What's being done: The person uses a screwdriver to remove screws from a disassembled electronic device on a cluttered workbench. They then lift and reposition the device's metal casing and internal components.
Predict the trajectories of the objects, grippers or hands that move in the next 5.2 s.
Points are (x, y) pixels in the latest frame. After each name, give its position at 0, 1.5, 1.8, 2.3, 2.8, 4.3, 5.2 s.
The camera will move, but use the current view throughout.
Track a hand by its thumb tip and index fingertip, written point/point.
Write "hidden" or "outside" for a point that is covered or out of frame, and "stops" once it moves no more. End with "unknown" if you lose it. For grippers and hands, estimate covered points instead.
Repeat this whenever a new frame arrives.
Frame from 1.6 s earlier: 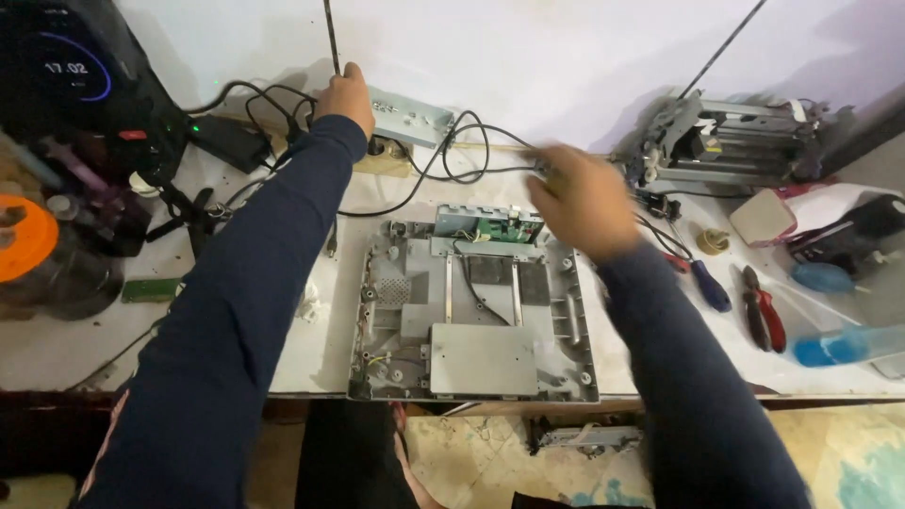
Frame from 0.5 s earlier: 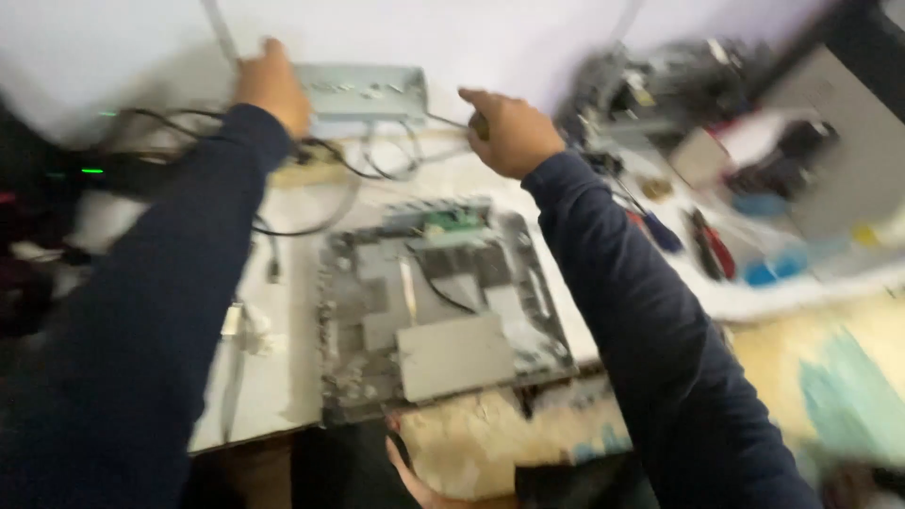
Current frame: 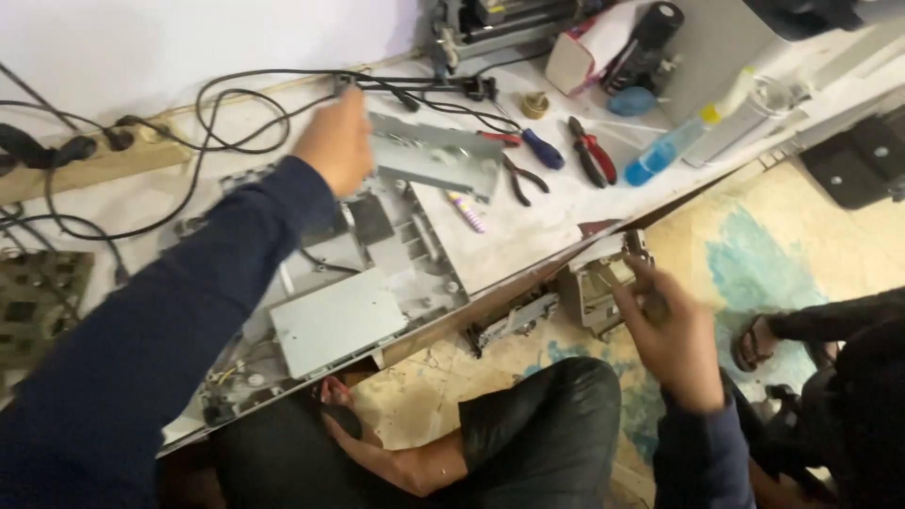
gray metal bracket tray: (428, 156) (536, 218) stops
yellow-handled screwdriver: (649, 303) (667, 404) (677, 387) (695, 235) (634, 160) (511, 187) (474, 231)
small silver screw: hidden hidden hidden hidden hidden (401, 250) (365, 283)
left hand: (353, 133)/(357, 123) (479, 194)/(477, 190) (485, 211)/(469, 204) (475, 205)/(470, 206) (466, 205)/(462, 207) (419, 268)/(406, 222) (362, 292)/(381, 289)
right hand: (616, 298)/(625, 259) (639, 394)/(646, 353) (662, 393)/(673, 340) (663, 244)/(701, 200) (605, 167)/(645, 124) (510, 177)/(560, 84) (492, 238)/(508, 153)

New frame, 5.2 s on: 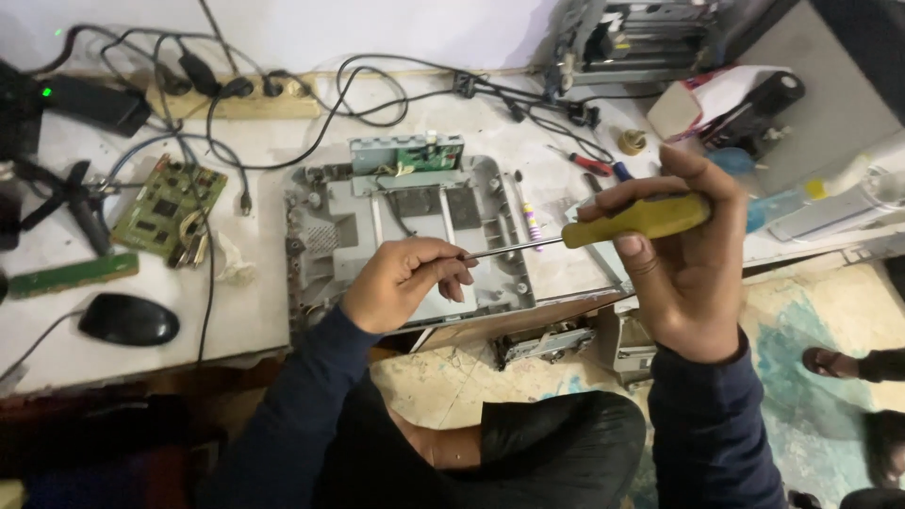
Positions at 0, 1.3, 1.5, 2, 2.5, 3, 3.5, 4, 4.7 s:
yellow-handled screwdriver: (608, 228) (375, 245) (368, 243) (365, 244) (359, 250) (352, 258) (338, 268) (337, 262) (335, 254)
small silver screw: (462, 257) (329, 289) (334, 288) (337, 286) (343, 292) (345, 294) hidden hidden hidden
left hand: (459, 264)/(474, 267) (340, 290)/(344, 285) (350, 290)/(347, 288) (356, 294)/(355, 291) (353, 294)/(352, 294) (353, 294)/(352, 295) (353, 292)/(352, 294) (354, 293)/(353, 292) (330, 274)/(335, 278)
right hand: (624, 237)/(662, 168) (372, 257)/(380, 179) (367, 254)/(369, 180) (366, 252)/(364, 182) (352, 266)/(348, 195) (348, 273)/(338, 204) (320, 263)/(337, 244) (294, 269)/(328, 234) (310, 259)/(331, 223)

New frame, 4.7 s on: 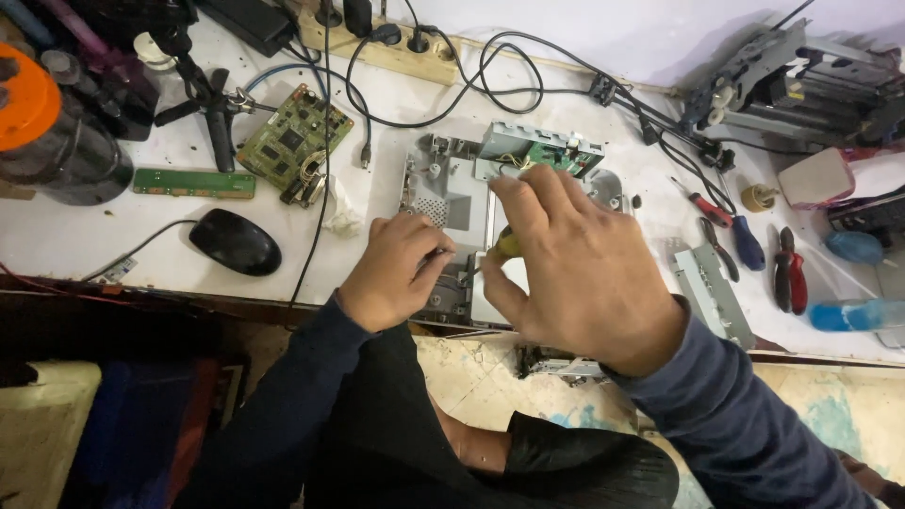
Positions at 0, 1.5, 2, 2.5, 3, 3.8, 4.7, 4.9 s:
yellow-handled screwdriver: (505, 247) (513, 249) (521, 265) (513, 266) (526, 276) (515, 270) (529, 272) (523, 277)
left hand: (448, 254)/(449, 259) (393, 244)/(392, 212) (405, 251)/(402, 218) stops
right hand: (479, 246)/(508, 213) (490, 246)/(512, 230) (491, 258)/(519, 243) (497, 268)/(499, 212) (487, 274)/(520, 241) (495, 279)/(517, 244) (501, 258)/(545, 265) (505, 277)/(521, 248)

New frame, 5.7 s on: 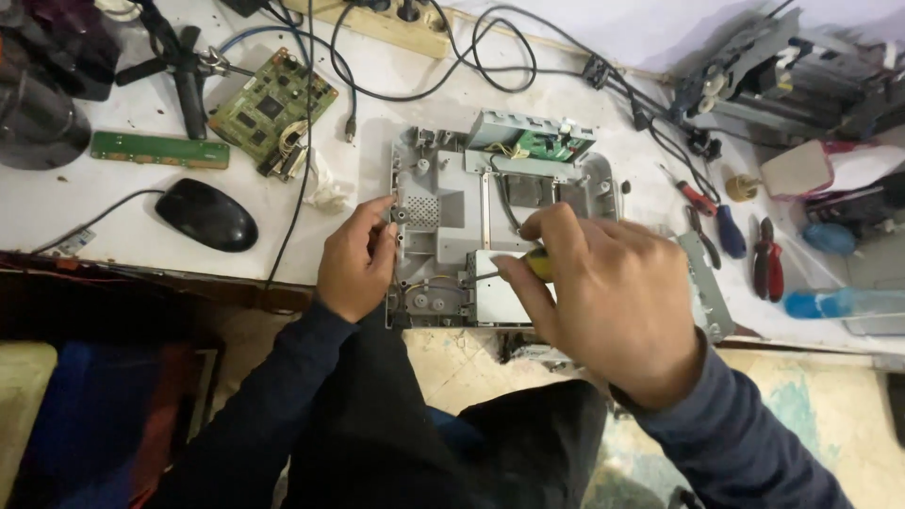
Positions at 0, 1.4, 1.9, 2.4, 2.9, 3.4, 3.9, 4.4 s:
yellow-handled screwdriver: (534, 264) (704, 297) (888, 415) (860, 393) (843, 349) (820, 335) (806, 326) (810, 309)
left hand: (392, 227)/(397, 197) (391, 231)/(391, 203) (384, 208)/(387, 185) (387, 208)/(384, 191) (384, 207)/(380, 188) (388, 210)/(383, 190) stops
right hand: (503, 256)/(542, 242) (663, 280)/(731, 272) outside (862, 406)/outside (839, 356)/(890, 352) (822, 345)/(870, 340) (808, 337)/(860, 333) (809, 319)/(859, 311)

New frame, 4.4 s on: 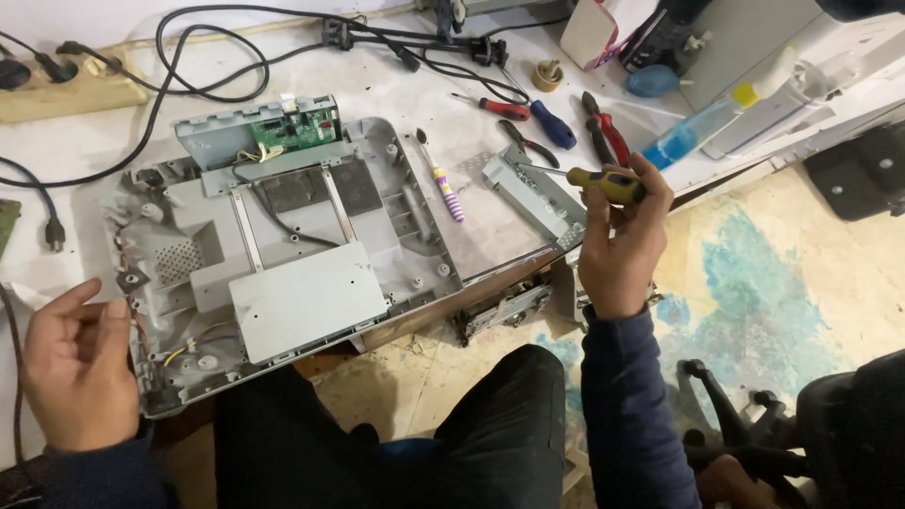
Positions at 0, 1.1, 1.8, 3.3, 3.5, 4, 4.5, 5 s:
yellow-handled screwdriver: (594, 181) (551, 205) (439, 271) (446, 303) (473, 290) (447, 275) (439, 269) (425, 276)
small silver screw: (515, 164) (455, 195) (255, 309) (311, 364) (361, 341) (394, 328) (394, 327) (394, 337)
left hand: (120, 306)/(98, 288) (100, 311)/(85, 295) (323, 293)/(295, 232) (327, 325)/(344, 294) (345, 331)/(336, 284) (351, 330)/(314, 252) stops
right hand: (599, 191)/(633, 159) (563, 217)/(593, 178) (483, 281)/(519, 199) (448, 303)/(488, 212) (461, 289)/(500, 213) (428, 285)/(443, 207) (419, 284)/(425, 210) (413, 285)/(409, 216)

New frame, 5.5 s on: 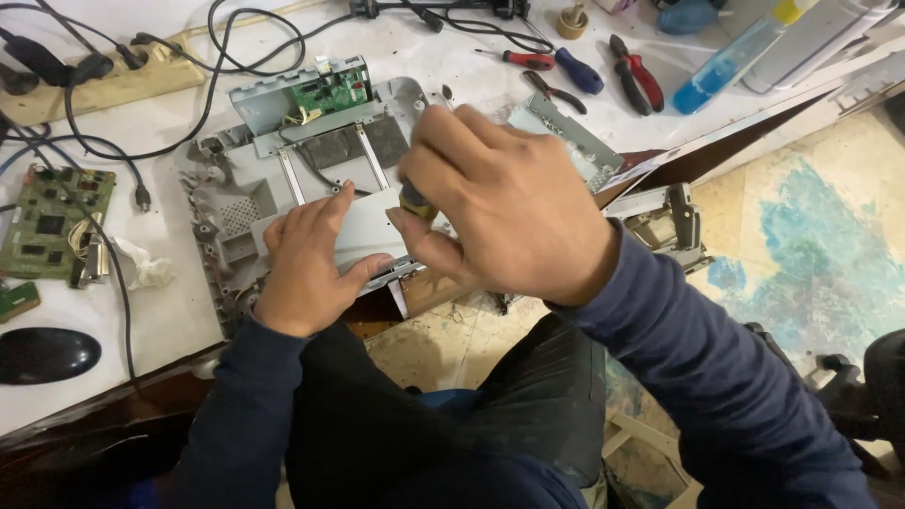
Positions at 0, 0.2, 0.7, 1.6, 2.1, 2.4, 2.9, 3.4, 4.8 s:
yellow-handled screwdriver: (416, 201) hidden hidden hidden hidden hidden hidden (662, 90) (574, 163)
left hand: (391, 262)/(352, 187) (408, 258)/(375, 185) (419, 206)/(426, 198) (420, 228)/(433, 243) (383, 269)/(355, 197) (383, 269)/(354, 194) (383, 270)/(354, 194) (384, 271)/(355, 195) (404, 212)/(393, 160)
right hand: (388, 210)/(425, 175) (371, 212)/(387, 155) (386, 211)/(371, 130) (381, 191)/(426, 166) (378, 208)/(403, 155) (385, 181)/(428, 152) (405, 170)/(393, 158) (673, 89)/(715, 50) (617, 157)/(656, 88)

